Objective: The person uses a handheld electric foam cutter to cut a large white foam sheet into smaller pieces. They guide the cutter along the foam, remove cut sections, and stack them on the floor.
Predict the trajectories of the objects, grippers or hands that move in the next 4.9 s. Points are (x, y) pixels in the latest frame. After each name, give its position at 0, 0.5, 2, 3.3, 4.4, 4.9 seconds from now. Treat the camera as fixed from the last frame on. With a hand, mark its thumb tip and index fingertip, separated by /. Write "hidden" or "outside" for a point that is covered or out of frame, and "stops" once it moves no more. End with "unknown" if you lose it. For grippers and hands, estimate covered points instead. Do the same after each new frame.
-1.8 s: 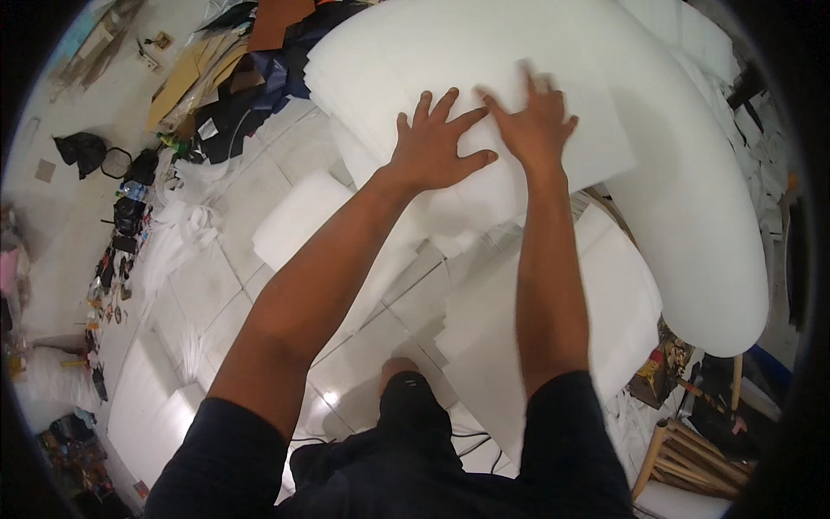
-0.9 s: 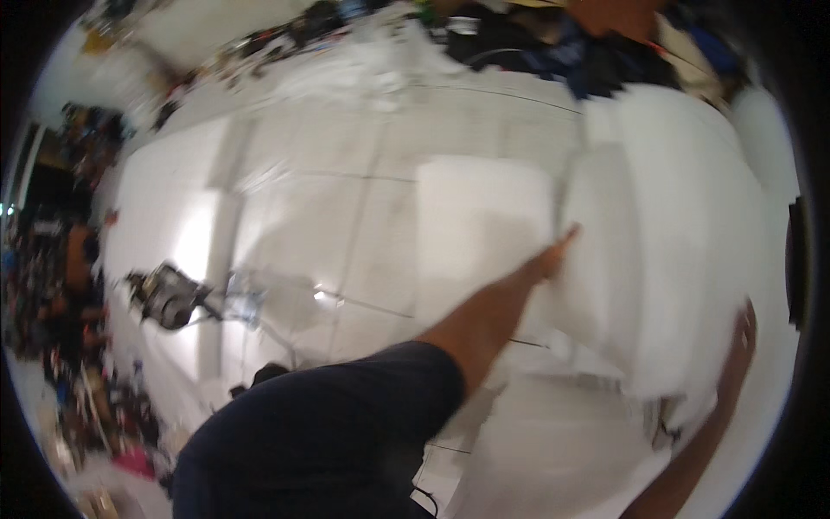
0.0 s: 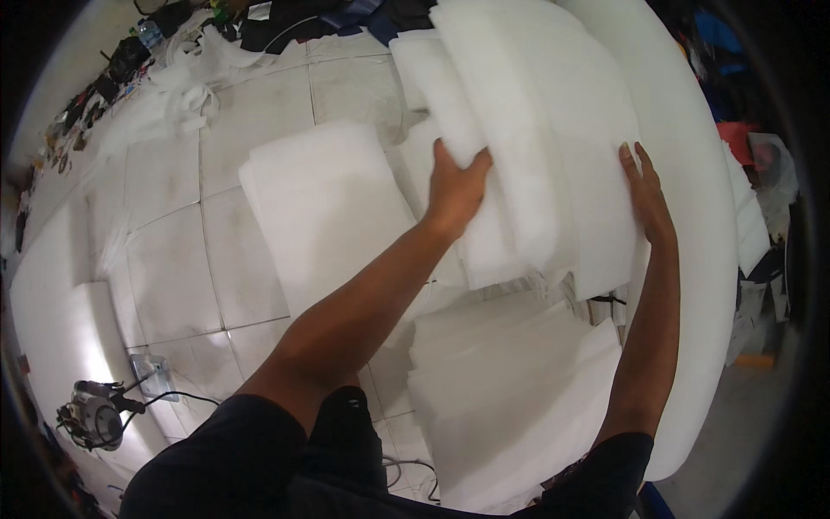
stack of white foam sheets: (538, 149) (535, 151) (535, 139) (514, 140) (522, 129) (495, 116)
left hand: (487, 151)/(462, 140) (477, 123)/(456, 143) (554, 184)/(485, 156) (501, 211)/(453, 183) (297, 404)/(297, 390) (236, 495)/(234, 495)
right hand: (625, 148)/(640, 148) (641, 156)/(639, 154) (631, 142)/(642, 145) (612, 159)/(629, 153) (506, 154)/(532, 132) (215, 418)/(215, 404)

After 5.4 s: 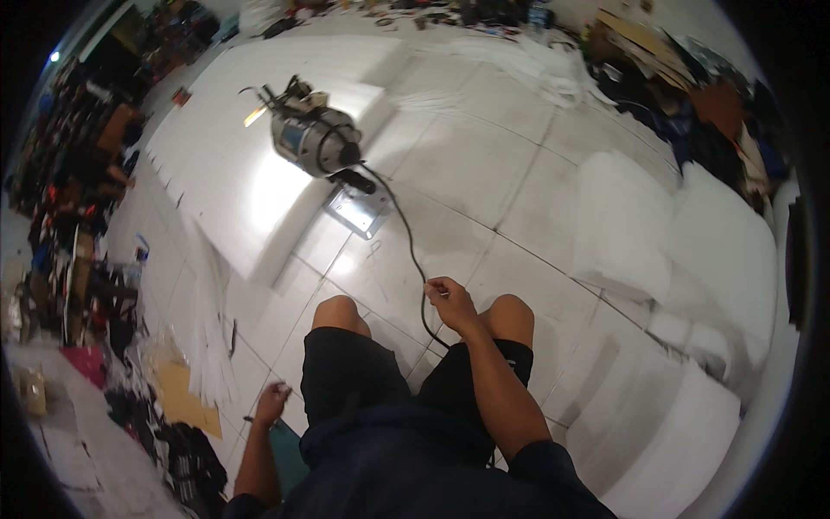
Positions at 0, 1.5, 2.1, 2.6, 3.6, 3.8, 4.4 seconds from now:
electric foam cutter: (315, 138) (345, 142) (329, 152) (328, 161) (305, 161) (310, 158) (312, 155)
left hand: (292, 389)/(287, 389) (295, 210)/(278, 195) (273, 217)/(264, 207) (281, 188)/(273, 177) (300, 187)/(284, 174) stops
right hand: (433, 288)/(436, 286) (370, 193)/(375, 173) (354, 197)/(359, 187) (355, 203)/(357, 184) (334, 195)/(338, 180) (337, 193)/(343, 175) (337, 188)/(351, 173)

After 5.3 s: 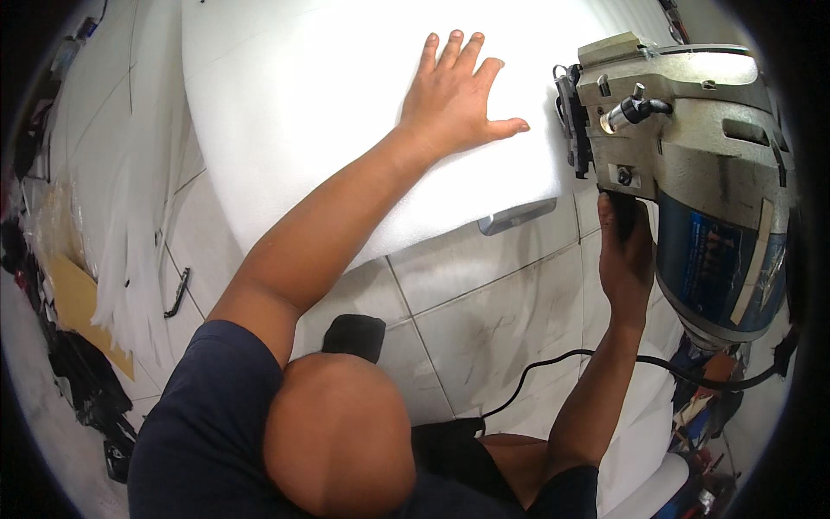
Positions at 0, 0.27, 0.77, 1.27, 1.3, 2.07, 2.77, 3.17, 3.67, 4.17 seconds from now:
electric foam cutter: (694, 175) (684, 173) (677, 149) (672, 121) (673, 120) (652, 87) (654, 196) (627, 323) (634, 328) (649, 306)
left hand: (519, 129)/(497, 62) (526, 149)/(507, 83) (535, 167)/(520, 102) (544, 187)/(533, 128) (544, 188)/(533, 130) (540, 195)/(532, 145) (533, 172)/(530, 142) (534, 172)/(532, 145) (523, 175)/(520, 150) (515, 177)/(512, 156)
right hand: (606, 199)/(615, 190) (599, 196)/(609, 194) (591, 167)/(605, 175) (593, 141)/(605, 156) (593, 140)/(605, 156) (577, 112)/(594, 126) (576, 231)/(593, 216) (574, 331)/(593, 323) (594, 335)/(602, 334) (614, 317)/(619, 319)

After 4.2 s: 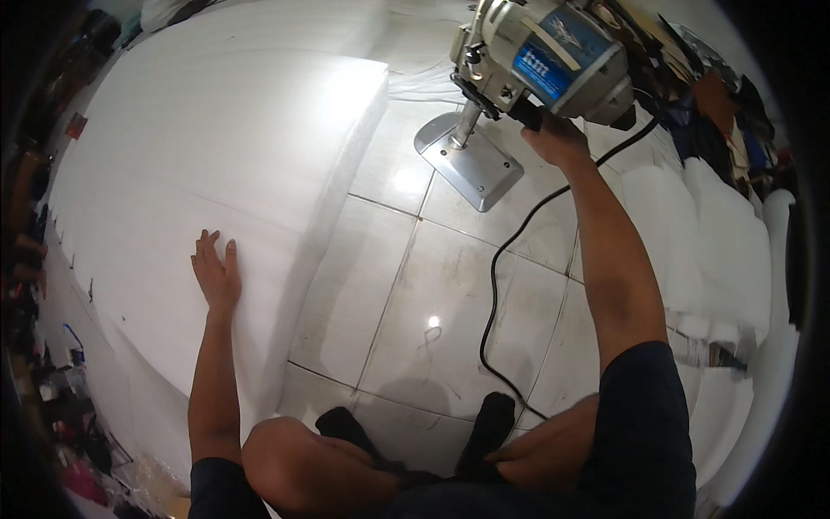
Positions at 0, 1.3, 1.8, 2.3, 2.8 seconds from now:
electric foam cutter: (538, 58) (580, 92) (594, 123) (590, 108) (581, 86)
bunch of thin white foam strips: (419, 84) (419, 84) (419, 84) (388, 74) (343, 85)
left hand: (230, 244)/(217, 234) (402, 108)/(408, 46) (393, 96)/(397, 48) (389, 75)/(377, 68) (372, 102)/(361, 88)
right hand: (525, 130)/(540, 117) (558, 130)/(570, 115) (550, 147)/(558, 142) (555, 136)/(567, 115) (544, 122)/(557, 104)

